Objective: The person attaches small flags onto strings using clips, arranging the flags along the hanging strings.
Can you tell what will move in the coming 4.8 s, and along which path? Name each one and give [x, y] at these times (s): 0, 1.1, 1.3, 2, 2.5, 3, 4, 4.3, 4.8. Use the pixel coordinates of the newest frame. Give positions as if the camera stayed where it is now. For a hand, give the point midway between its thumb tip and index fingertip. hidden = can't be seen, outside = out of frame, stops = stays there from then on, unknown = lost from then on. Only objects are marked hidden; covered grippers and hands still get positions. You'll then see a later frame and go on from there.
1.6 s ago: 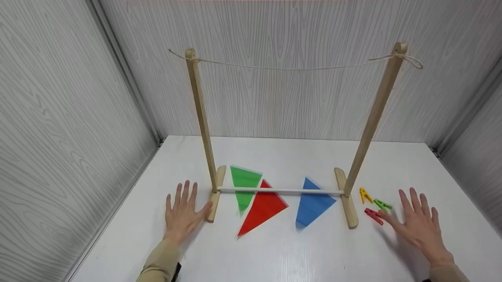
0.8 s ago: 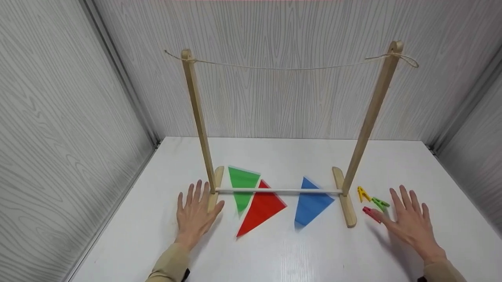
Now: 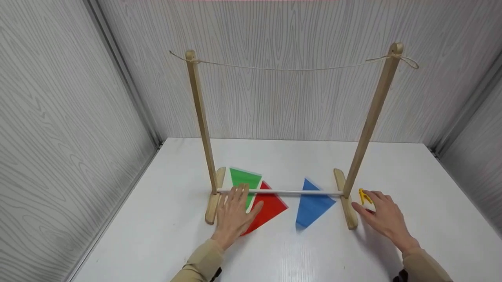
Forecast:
blue triangular flag: [313, 204] [313, 204] [313, 204] [312, 206] [313, 207] [312, 209] [314, 211] [317, 216] [330, 213]
left hand: [252, 190] [298, 207] [301, 211] [300, 216] [300, 218] [299, 221] [301, 224] [303, 221] [299, 208]
right hand: [354, 193] [336, 195] [334, 196] [331, 195] [331, 195] [329, 196] [327, 201] [330, 200] [333, 190]

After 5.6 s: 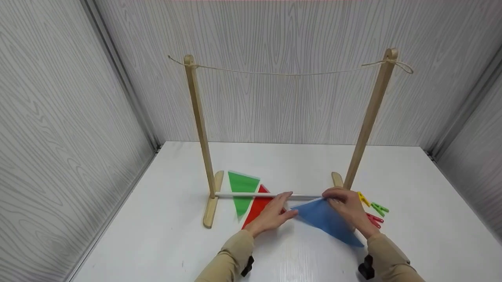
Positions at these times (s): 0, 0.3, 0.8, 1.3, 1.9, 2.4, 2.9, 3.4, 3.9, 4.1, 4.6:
blue triangular flag: [324, 218] [321, 217] [319, 218] [316, 218] [314, 218] [312, 217] [312, 216] [314, 213] [313, 201] [312, 195] [311, 185]
yellow clothespin: [363, 199] [363, 199] [363, 199] [363, 199] [363, 199] [361, 197] [362, 195] [365, 184] [368, 167] [370, 163] [373, 153]
left hand: [291, 199] [292, 201] [292, 204] [291, 204] [289, 203] [288, 203] [287, 201] [289, 197] [288, 185] [288, 180] [286, 170]
right hand: [321, 193] [319, 194] [317, 194] [325, 190] [359, 192] [359, 197] [360, 196] [364, 184] [365, 167] [368, 162] [375, 151]

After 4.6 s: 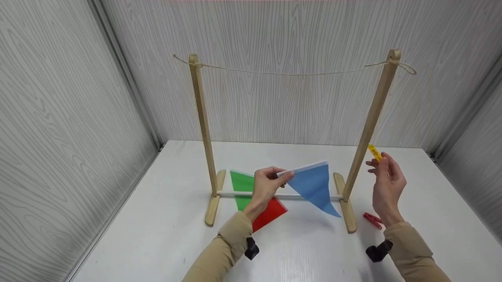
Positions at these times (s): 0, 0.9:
blue triangular flag: [313, 185] [317, 159]
yellow clothespin: [375, 153] [391, 131]
left hand: [288, 170] [289, 144]
right hand: [377, 151] [398, 125]

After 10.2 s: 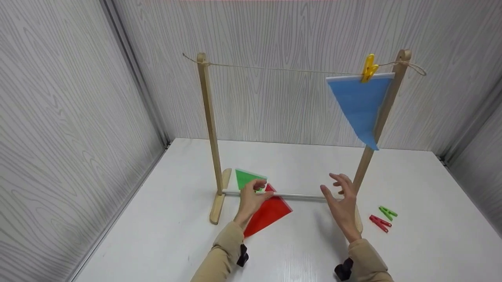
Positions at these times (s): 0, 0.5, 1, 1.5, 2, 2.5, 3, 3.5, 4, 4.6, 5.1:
red triangular flag: [269, 211] [269, 211] [270, 212] [276, 213] [285, 214] [288, 214] [289, 214] [296, 217] [311, 216] stops
left hand: [267, 183] [266, 199] [266, 206] [270, 207] [280, 207] [281, 207] [282, 206] [283, 204] stops
right hand: [322, 177] [310, 195] [305, 199] [302, 200] [302, 200] [301, 202] [302, 202] [307, 196] [312, 188] [309, 187] [309, 185]

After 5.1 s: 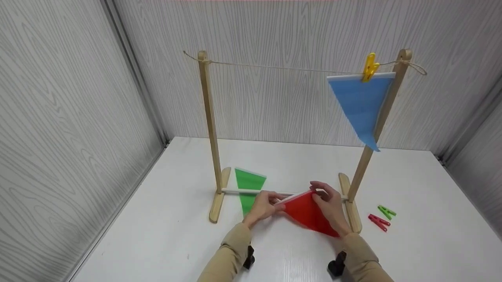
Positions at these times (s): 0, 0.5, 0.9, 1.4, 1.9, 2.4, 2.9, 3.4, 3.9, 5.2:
red triangular flag: [307, 211] [307, 206] [305, 206] [304, 211] [303, 211] [303, 211] [303, 212] [303, 212] [303, 212] [294, 199]
green clothespin: [387, 211] [387, 211] [387, 211] [387, 211] [387, 211] [386, 211] [387, 212] [387, 212] [387, 206] [371, 182]
left hand: [281, 199] [281, 193] [280, 192] [281, 195] [280, 195] [280, 195] [281, 195] [280, 196] [280, 196] [273, 183]
right hand: [308, 184] [308, 181] [316, 182] [362, 188] [384, 201] [386, 207] [387, 208] [387, 210] [388, 203] [375, 176]

